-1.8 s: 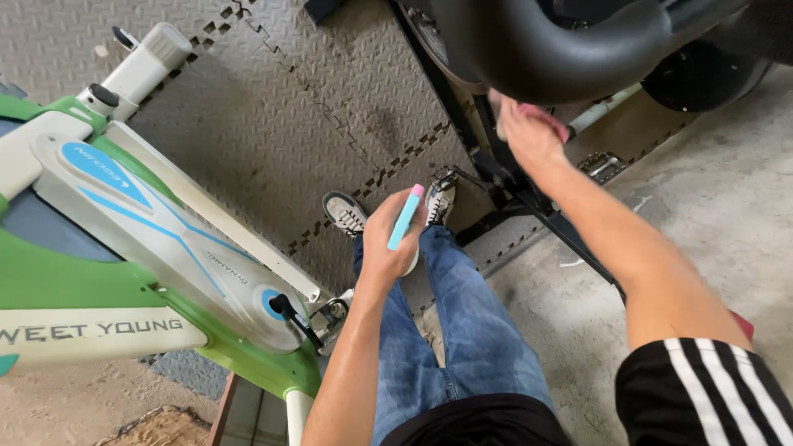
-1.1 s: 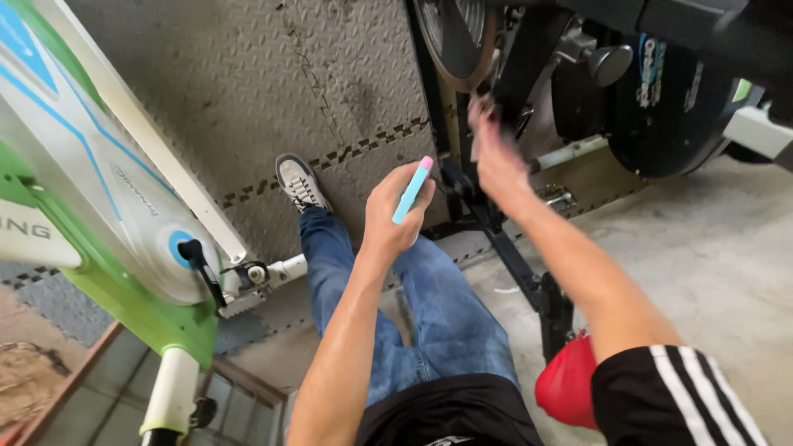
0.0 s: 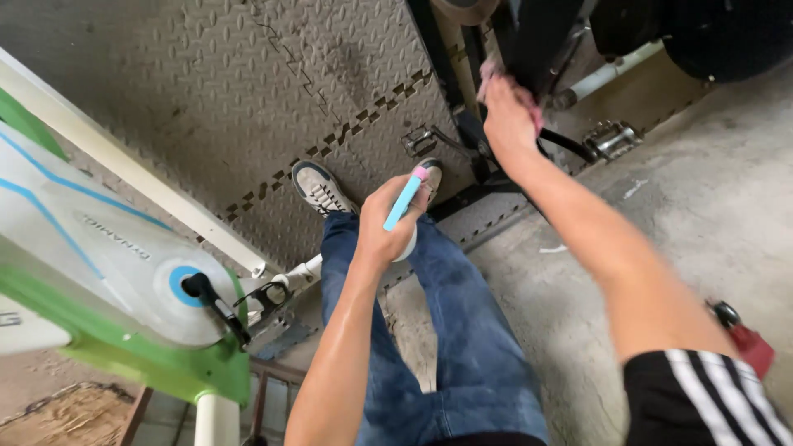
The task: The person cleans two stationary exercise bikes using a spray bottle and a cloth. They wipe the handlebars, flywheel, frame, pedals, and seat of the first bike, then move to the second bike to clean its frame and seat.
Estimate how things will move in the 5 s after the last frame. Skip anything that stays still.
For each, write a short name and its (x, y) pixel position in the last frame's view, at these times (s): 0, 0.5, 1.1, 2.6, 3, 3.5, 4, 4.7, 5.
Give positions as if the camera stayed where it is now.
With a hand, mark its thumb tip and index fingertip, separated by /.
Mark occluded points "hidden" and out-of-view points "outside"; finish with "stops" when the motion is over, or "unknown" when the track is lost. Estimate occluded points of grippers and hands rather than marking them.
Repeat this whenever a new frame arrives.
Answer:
white spray bottle with teal and pink nozzle: (404, 216) (403, 176) (408, 154) (406, 145) (408, 145) (412, 145) (416, 145) (422, 150) (423, 152)
pink checkered cloth: (511, 94) (504, 102) (509, 47) (485, 72) (496, 38) (494, 54) (500, 71) (481, 113) (437, 128)
left hand: (426, 193)/(423, 178) (417, 152)/(415, 142) (422, 142)/(421, 130) (421, 125)/(420, 116) (423, 127)/(420, 116) (427, 127)/(425, 116) (430, 128)/(429, 117) (437, 138)/(434, 128) (438, 141)/(434, 137)
right hand: (509, 118)/(506, 92) (489, 125)/(490, 101) (486, 82)/(499, 60) (468, 92)/(466, 68) (467, 51)/(467, 33) (484, 92)/(478, 71) (490, 112)/(493, 100) (463, 142)/(466, 129) (437, 130)/(434, 122)

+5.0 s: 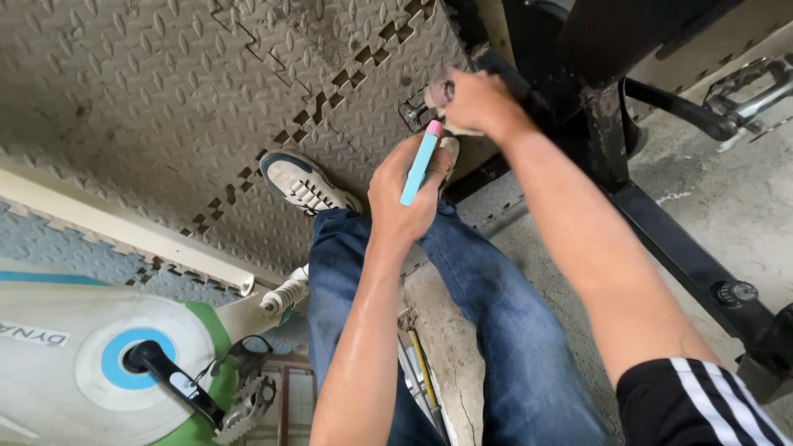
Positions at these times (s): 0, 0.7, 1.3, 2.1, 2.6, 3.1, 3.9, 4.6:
white spray bottle with teal and pink nozzle: (419, 172) (427, 175) (432, 174) (417, 200) (402, 195) (405, 205) (423, 211) (417, 207)
pink checkered cloth: (444, 99) (442, 91) (457, 102) (527, 167) (421, 118) (429, 134) (422, 122) (422, 103)
left hand: (443, 154)/(436, 142) (451, 156)/(440, 141) (456, 159)/(443, 146) (432, 180)/(423, 172) (410, 171)/(398, 154) (414, 185)/(399, 167) (434, 193)/(421, 177) (430, 188)/(414, 172)
right hand: (443, 104)/(439, 90) (455, 105)/(452, 98) (456, 104)/(468, 110) (521, 188)/(556, 159) (400, 143)/(398, 109) (403, 144)/(399, 129) (414, 94)/(418, 107) (414, 125)/(404, 88)

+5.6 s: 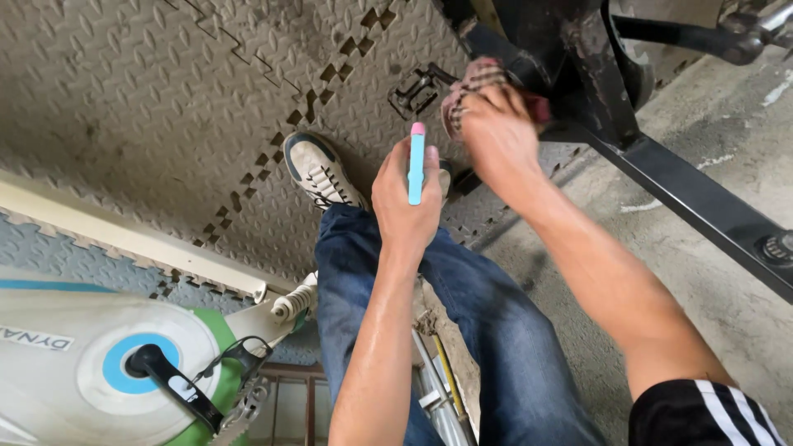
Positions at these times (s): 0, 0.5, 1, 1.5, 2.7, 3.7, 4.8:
white spray bottle with teal and pink nozzle: (416, 176) (473, 206) (451, 219) (532, 295) hidden hidden hidden
pink checkered cloth: (488, 94) (573, 126) (622, 63) (678, 159) outside outside outside
left hand: (429, 149)/(417, 140) (500, 198)/(495, 174) (476, 200)/(471, 170) (580, 256)/(555, 220) unknown
right hand: (482, 136)/(469, 131) (532, 121)/(541, 112) (574, 110)/(558, 64) (614, 193)/(637, 151) outside outside outside

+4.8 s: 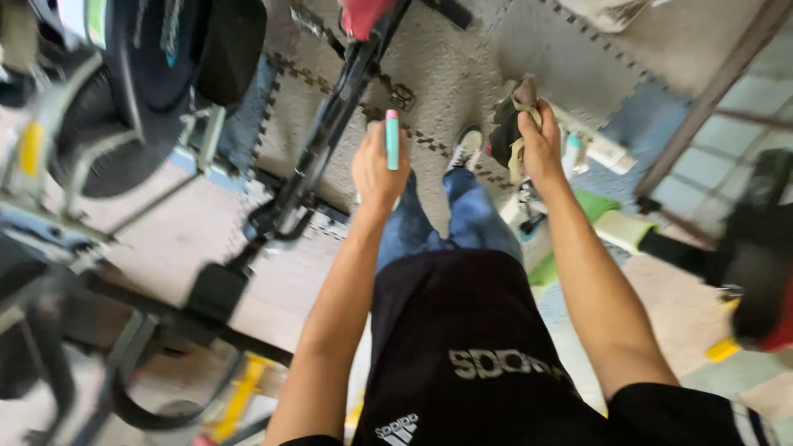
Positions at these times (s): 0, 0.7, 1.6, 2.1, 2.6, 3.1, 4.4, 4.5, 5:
white spray bottle with teal and pink nozzle: (389, 154) (401, 104) (403, 96) (405, 88) (412, 81) (416, 74) (432, 54) stops
pink checkered cloth: (512, 124) (436, 85) (371, 62) (377, 50) (388, 56) (403, 61) outside (432, 2) (455, 26)
left hand: (400, 131)/(390, 129) (409, 80)/(403, 85) (404, 75)/(397, 78) (404, 67)/(397, 72) (415, 63)/(404, 65) (421, 58)/(410, 56) (437, 40)/(431, 41) stops
right hand: (523, 115)/(526, 98) (447, 76)/(443, 65) (366, 81)/(374, 60) (373, 65)/(378, 53) (381, 74)/(376, 64) (395, 70)/(390, 62) (422, 10)/(415, 2) (430, 21)/(412, 1) (433, 44)/(437, 29)

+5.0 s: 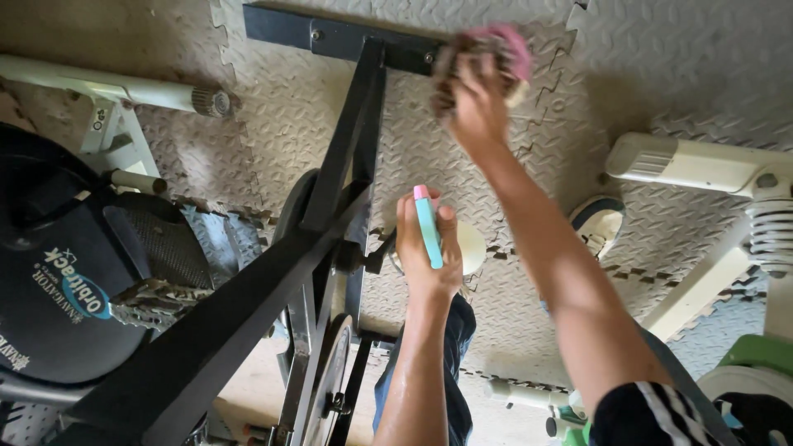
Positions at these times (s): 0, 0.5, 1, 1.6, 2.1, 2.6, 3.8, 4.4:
white spray bottle with teal and pink nozzle: (441, 238) (469, 268) (565, 369) (711, 357) (729, 336) (722, 265) (732, 249) (727, 257)
pink checkered cloth: (483, 68) (532, 114) (699, 292) outside (767, 172) (709, 147) (721, 142) (737, 145)
left hand: (443, 203)/(435, 196) (478, 237)/(470, 228) (598, 349)/(582, 330) (775, 346)/(742, 321) (774, 304)/(742, 269) (758, 244)/(720, 245) (769, 232)/(742, 214) (764, 243)/(735, 229)
right hand: (449, 116)/(450, 87) (503, 137)/(511, 125) (695, 308)/(688, 291) outside (762, 200)/(771, 158) (656, 181)/(674, 138) (676, 161)/(674, 134) (695, 162)/(721, 136)

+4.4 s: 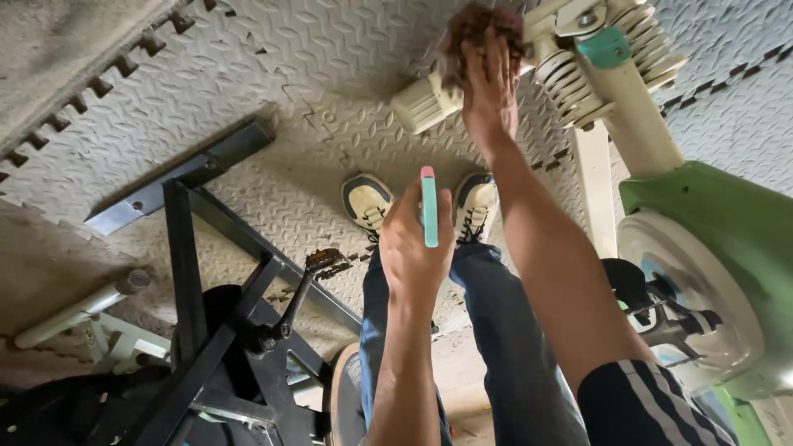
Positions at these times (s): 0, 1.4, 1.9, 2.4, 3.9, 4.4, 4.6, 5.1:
white spray bottle with teal and pink nozzle: (429, 218) (472, 243) (514, 258) (515, 256) outside outside outside outside
pink checkered cloth: (481, 45) (554, 91) (607, 57) (627, 104) outside outside outside hidden
left hand: (443, 192)/(429, 187) (501, 221)/(486, 197) (548, 238)/(537, 206) (549, 239)/(542, 208) (631, 443)/(638, 408) outside outside outside
right hand: (468, 78)/(458, 52) (540, 148)/(543, 148) (574, 102)/(577, 61) (596, 142)/(620, 74) (737, 269)/(774, 195) outside outside/(779, 327) (731, 357)/outside

